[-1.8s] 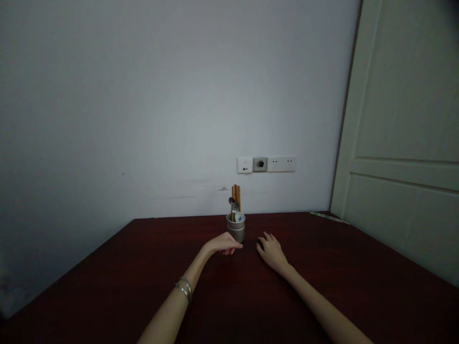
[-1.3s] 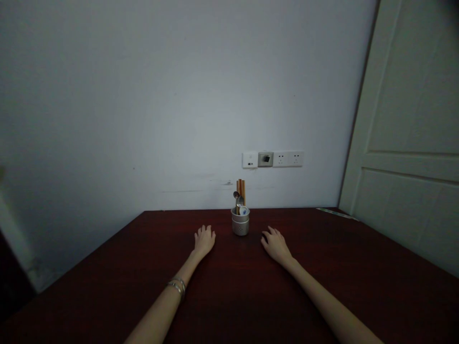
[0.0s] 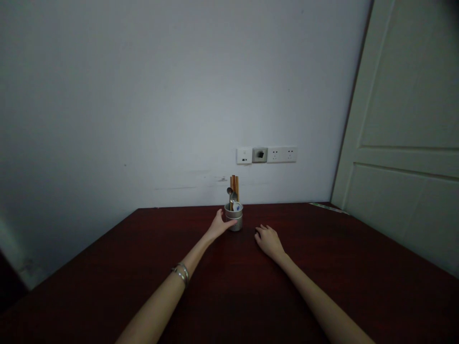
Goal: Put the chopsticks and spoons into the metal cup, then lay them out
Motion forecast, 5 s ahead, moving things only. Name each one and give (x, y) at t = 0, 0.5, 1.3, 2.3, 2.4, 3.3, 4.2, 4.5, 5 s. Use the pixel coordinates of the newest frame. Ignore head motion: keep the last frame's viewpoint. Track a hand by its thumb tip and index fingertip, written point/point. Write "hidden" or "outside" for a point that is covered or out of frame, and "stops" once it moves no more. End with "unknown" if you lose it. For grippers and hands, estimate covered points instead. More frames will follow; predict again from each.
metal cup: (235, 219) (234, 219) (205, 218) (153, 241) (153, 243) (154, 241) stops
long thin metal spoon: (230, 199) (231, 199) (199, 198) (146, 221) (145, 223) (146, 221) (146, 221) (144, 217) (141, 191)
metal tablespoon: (234, 201) (234, 201) (204, 198) (150, 218) stops
white ceramic spoon: (237, 207) (237, 208) (207, 206) (157, 227) stops
bunch of light bamboo chopsticks: (236, 190) (236, 190) (205, 188) (151, 206) stops
left hand: (236, 221)/(223, 208) (240, 216)/(232, 206) (209, 212)/(202, 205) (157, 233)/(145, 228) (157, 233)/(144, 229) (141, 218)/(133, 214) (136, 211)/(136, 212) (130, 204)/(132, 205) (126, 172)/(127, 174)
right hand: (257, 233)/(256, 229) (257, 234)/(256, 230) (257, 235)/(256, 230) (168, 252)/(171, 228) (161, 253)/(167, 227) (148, 253)/(155, 233) stops

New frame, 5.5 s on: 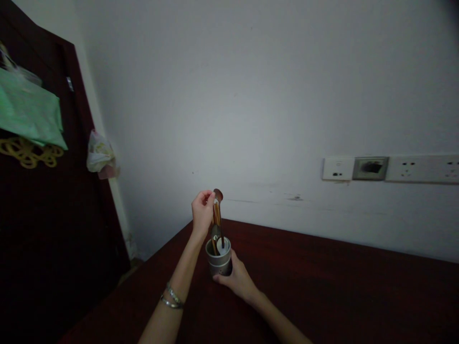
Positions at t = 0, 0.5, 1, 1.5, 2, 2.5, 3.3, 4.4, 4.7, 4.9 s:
long thin metal spoon: (220, 218) (221, 215) (223, 214) (225, 214) (230, 217) (249, 232) (249, 241) stops
left hand: (215, 194)/(215, 195) (214, 190)/(214, 190) (217, 190)/(216, 191) (219, 191)/(218, 192) (224, 197)/(222, 194) (192, 195)/(194, 197) (204, 211)/(204, 216) (217, 227)/(215, 228) (215, 228)/(212, 232) (214, 227)/(212, 232)
right hand: (218, 279)/(223, 245) (216, 282)/(226, 241) (217, 290)/(227, 240) (236, 234)/(236, 229) (231, 239)/(231, 240) (252, 242)/(251, 246) (257, 251)/(256, 251) stops

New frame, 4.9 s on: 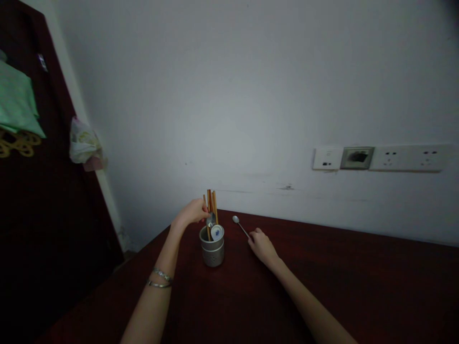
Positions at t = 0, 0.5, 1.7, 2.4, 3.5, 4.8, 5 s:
metal tablespoon: (211, 221) (207, 208) (224, 222) (179, 204) (196, 225) (192, 229) (192, 229)
left hand: (208, 216)/(205, 220) (201, 189)/(199, 192) (227, 212)/(226, 218) (182, 196)/(182, 200) (194, 227)/(192, 230) (194, 232)/(196, 234) (194, 232)/(196, 234)
right hand: (250, 237)/(249, 240) (253, 222)/(248, 219) (219, 234)/(218, 244) (265, 220)/(264, 223) (270, 238)/(270, 235) (266, 227)/(262, 224) (247, 217)/(243, 215)

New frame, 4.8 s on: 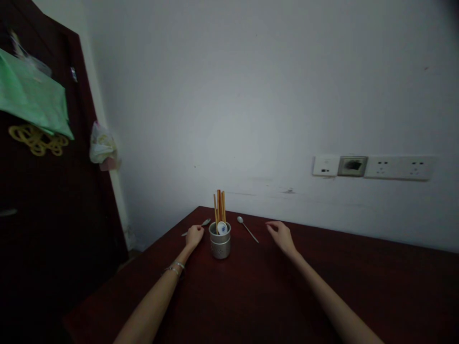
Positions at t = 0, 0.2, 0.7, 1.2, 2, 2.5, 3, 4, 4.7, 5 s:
white ceramic spoon: (222, 229) (222, 229) (222, 229) (222, 229) (223, 222) (237, 200) (248, 254) (239, 279) stops
left hand: (202, 229)/(204, 231) (202, 229)/(204, 231) (203, 229)/(205, 232) (204, 229)/(205, 232) (205, 229)/(205, 231) (205, 229)/(205, 231) (205, 229)/(205, 232) (205, 230)/(206, 232) (203, 227)/(205, 228) (202, 204)/(204, 205)
right hand: (269, 225)/(265, 223) (252, 214)/(249, 213) (224, 221)/(226, 220) (223, 223)/(225, 224) (226, 212)/(227, 214) (249, 191)/(247, 193) (261, 246)/(260, 247) (247, 265)/(249, 268) (253, 254)/(258, 260) (250, 231)/(249, 230)

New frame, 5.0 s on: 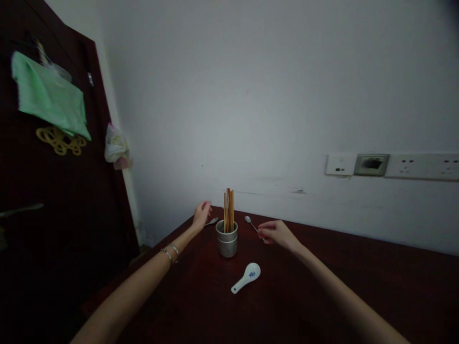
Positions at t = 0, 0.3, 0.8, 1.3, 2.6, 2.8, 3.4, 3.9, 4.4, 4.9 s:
reddish-brown wooden chopstick: (228, 213) (228, 213) (228, 213) (228, 213) (224, 212) (225, 208) (230, 168) (253, 228) (248, 329) (211, 293)
reddish-brown wooden chopstick: (229, 213) (229, 213) (229, 213) (229, 213) (227, 213) (228, 208) (233, 168) (256, 225) (249, 306) (217, 280)
left hand: (209, 203)/(211, 204) (225, 209)/(220, 204) (231, 214)/(231, 213) (232, 215)/(232, 214) (229, 216)/(230, 216) (229, 217)/(231, 216) (231, 218)/(231, 217) (214, 196)/(215, 199) (253, 267)/(253, 276) (215, 243)/(219, 252)
right hand: (258, 231)/(258, 230) (246, 227)/(245, 224) (247, 236)/(245, 233) (244, 224)/(243, 219) (225, 196)/(226, 197) (228, 188)/(228, 188) (240, 138)/(240, 138) (250, 174)/(248, 174) (237, 215)/(234, 214) (217, 271)/(213, 260)

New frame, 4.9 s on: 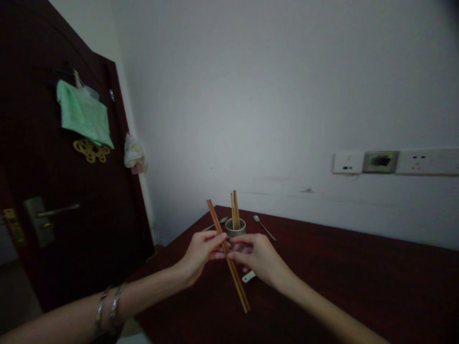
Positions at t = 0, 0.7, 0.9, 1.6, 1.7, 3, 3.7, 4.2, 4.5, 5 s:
reddish-brown wooden chopstick: (227, 256) (187, 259) (178, 265) (178, 260) (177, 260) hidden (176, 257) stops
reddish-brown wooden chopstick: (230, 256) (229, 290) (228, 295) (217, 288) (216, 288) (211, 279) stops
left hand: (227, 233)/(230, 242) (199, 246)/(190, 251) (193, 256)/(184, 257) (192, 251)/(184, 253) (191, 250)/(185, 252) unknown
right hand: (229, 256)/(226, 248) (232, 297)/(228, 290) (234, 301)/(229, 299) (221, 291)/(218, 293) (220, 290)/(218, 291) (259, 223)/(255, 223) (246, 212)/(244, 210) (238, 212)/(238, 211) stops

